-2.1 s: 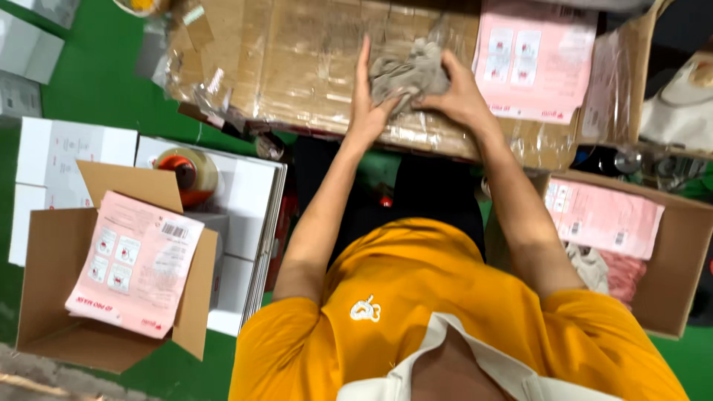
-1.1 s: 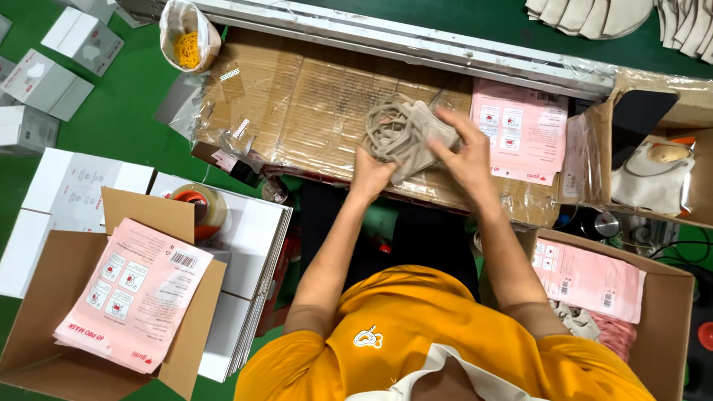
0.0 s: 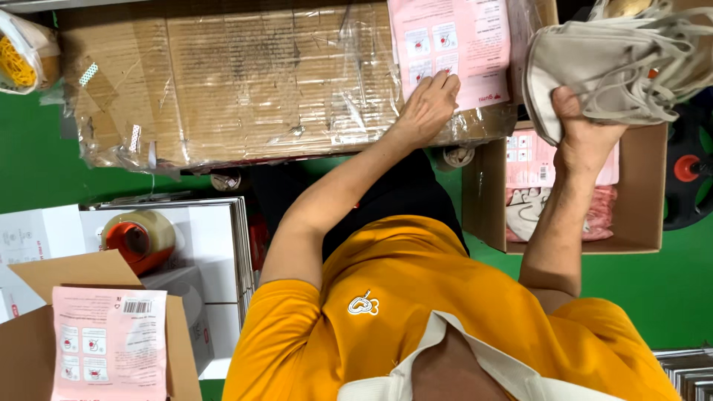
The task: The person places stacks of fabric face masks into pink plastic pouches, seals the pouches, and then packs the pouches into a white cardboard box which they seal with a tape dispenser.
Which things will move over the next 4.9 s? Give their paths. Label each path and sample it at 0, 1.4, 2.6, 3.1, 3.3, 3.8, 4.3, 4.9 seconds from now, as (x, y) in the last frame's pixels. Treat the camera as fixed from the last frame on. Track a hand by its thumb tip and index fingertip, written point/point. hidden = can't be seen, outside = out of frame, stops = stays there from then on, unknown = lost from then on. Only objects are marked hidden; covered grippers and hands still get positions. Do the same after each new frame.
stack of beige fabric masks: (607, 74) (390, 65) hidden hidden hidden hidden hidden hidden
pink plastic pouch: (451, 47) (377, 96) (232, 74) (203, 67) (212, 61) (193, 76) stops
stack of beige fabric masks: outside outside outside outside outside outside (339, 56) (340, 58)
left hand: (451, 101)/(448, 89) (393, 98)/(387, 36) (228, 44)/(181, 3) (257, 91)/(232, 67) (266, 91)/(235, 62) (359, 59)/outside (358, 98)/(269, 28) (359, 95)/(276, 27)
right hand: (564, 98)/(610, 74) (414, 88)/(401, 61) (266, 29)/(271, 11) unknown

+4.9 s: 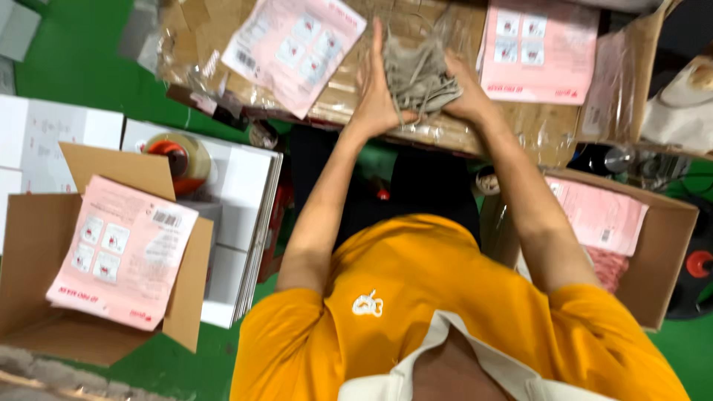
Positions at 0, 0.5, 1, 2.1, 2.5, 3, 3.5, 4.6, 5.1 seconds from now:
stack of beige fabric masks: (419, 74) (424, 74) (552, 100) (415, 87) (428, 83) (422, 97) (457, 123) (523, 98) (674, 131)
pink plastic pouch: (539, 51) (539, 51) (539, 51) (539, 51) (539, 51) (539, 51) (539, 51) (539, 51) (532, 78)
left hand: (424, 113)/(376, 27) (407, 96)/(363, 37) (347, 73)/(345, 41) (409, 103)/(389, 42) (420, 133)/(384, 38) (412, 113)/(399, 44) (461, 119)/(474, 85) (483, 144)/(490, 145) (527, 105)/(529, 97)
right hand: (417, 103)/(422, 59) (445, 72)/(447, 42) (528, 31)/(531, 15) (408, 121)/(427, 51) (424, 112)/(441, 67) (413, 118)/(421, 77) (438, 118)/(445, 94) (553, 89)/(557, 68) (648, 108)/(655, 99)

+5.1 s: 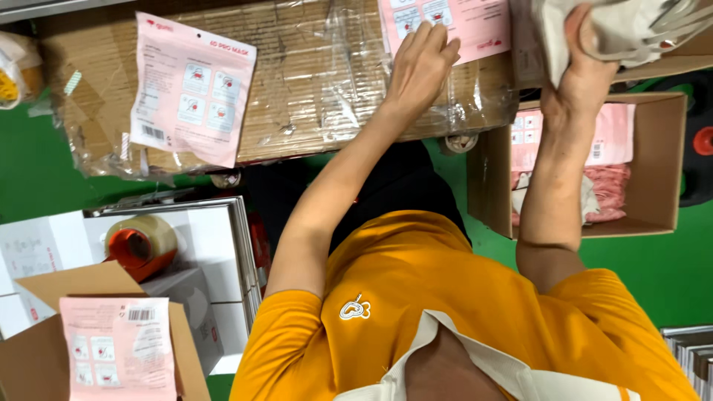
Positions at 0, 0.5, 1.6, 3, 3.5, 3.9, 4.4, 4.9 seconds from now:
stack of beige fabric masks: (618, 31) (554, 17) outside hidden hidden hidden hidden hidden
pink plastic pouch: (448, 25) outside (443, 49) (294, 121) (282, 132) (329, 71) (317, 167) (317, 167)
white cardboard box: (111, 345) (111, 345) (111, 345) (111, 345) (111, 345) (111, 345) (197, 327) (191, 345)
left hand: (455, 54)/(454, 46) (470, 10)/outside (427, 36)/(432, 20) (307, 82)/(300, 71) (239, 94)/(217, 77) (179, 304)/(135, 319) outside (235, 326)/(181, 324)
right hand: (580, 16)/outside (512, 51)/(544, 19) (492, 26)/outside (324, 73)/(319, 66) (319, 55)/(335, 55) (339, 27)/outside (249, 310)/(188, 330) (249, 310)/(204, 315)

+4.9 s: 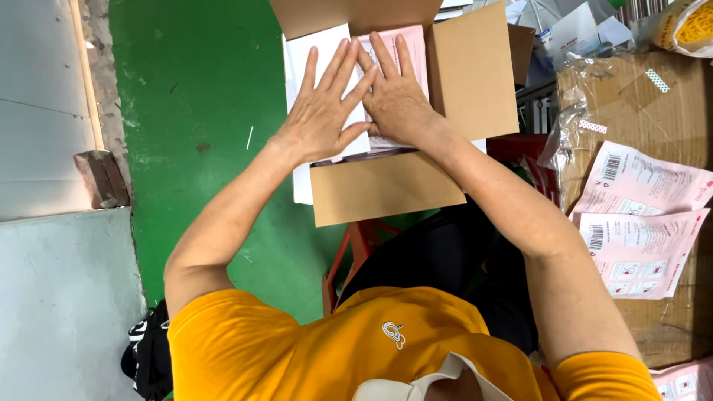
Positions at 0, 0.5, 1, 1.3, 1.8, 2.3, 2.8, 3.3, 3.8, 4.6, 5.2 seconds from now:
white cardboard box: (373, 98) (371, 82) (374, 77) (376, 77) (380, 98) (377, 85) (387, 107) (437, 146) (421, 147) (415, 138) (413, 126)
orange tape dispenser: (551, 20) (551, 20) (551, 20) (551, 20) (551, 20) (475, 77) (490, 87) (505, 155) (483, 148) (473, 146) (445, 120)
left hand: (368, 129)/(375, 64) (378, 119)/(391, 70) (382, 124)/(336, 18) (363, 178)/(345, 75) (353, 109)/(316, 78) (332, 76)/(295, 42) (343, 70)/(321, 31) (430, 72)/(419, 75) (433, 52)/(428, 72) (421, 54)/(419, 62) (387, 52)/(382, 51)
right hand: (366, 130)/(357, 74) (541, 57)/(583, 16) (372, 104)/(349, 65) (370, 95)/(353, 59) unknown

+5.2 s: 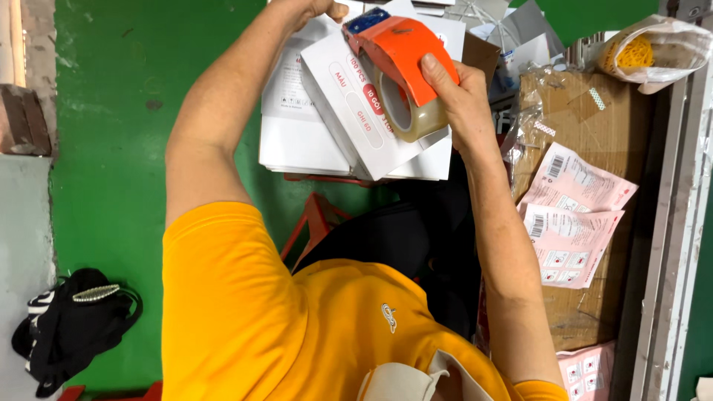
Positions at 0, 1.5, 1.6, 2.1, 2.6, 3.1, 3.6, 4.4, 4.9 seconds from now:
white cardboard box: (373, 95) (382, 108) (365, 89) outside hidden hidden hidden hidden hidden
orange tape dispenser: (403, 69) (464, 233) (450, 210) (575, 212) (698, 171) (694, 128) (698, 248) (697, 258) (697, 258)
white cardboard box: (299, 134) (299, 134) (299, 134) (299, 134) (299, 134) (380, 49) (364, 81) (375, 97) (382, 87)
left hand: (348, 17)/(342, 16) (405, 125)/(400, 76) (416, 125)/(417, 67) (384, 91)/(418, 31) outside (361, 137)/(385, 83) (319, 88)/(351, 59) (341, 114)/(361, 90) (348, 127)/(361, 99)
right hand: (429, 60)/(413, 74) (465, 233)/(466, 223) (426, 179)/(442, 176) (509, 211)/(520, 190) (542, 198)/(585, 170) (595, 144)/(651, 124) (593, 197)/(612, 191) (553, 155)/(577, 144) (572, 165)/(580, 162)

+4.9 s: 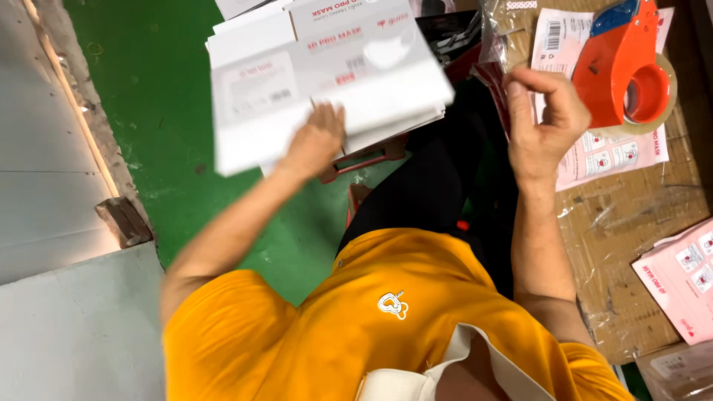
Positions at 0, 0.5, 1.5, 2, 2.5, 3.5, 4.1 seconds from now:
orange tape dispenser: (624, 72) (624, 72) (624, 72) (624, 72) (624, 72) (634, 40) (335, 56)
white cardboard box: (325, 78) (292, 110) (347, 78) (341, 102) (331, 76) (307, 67) (366, 94)
right hand: (515, 78)/(520, 72) (362, 10)/(376, 7) (474, 49)/(475, 46) (354, 73)/(345, 57) unknown

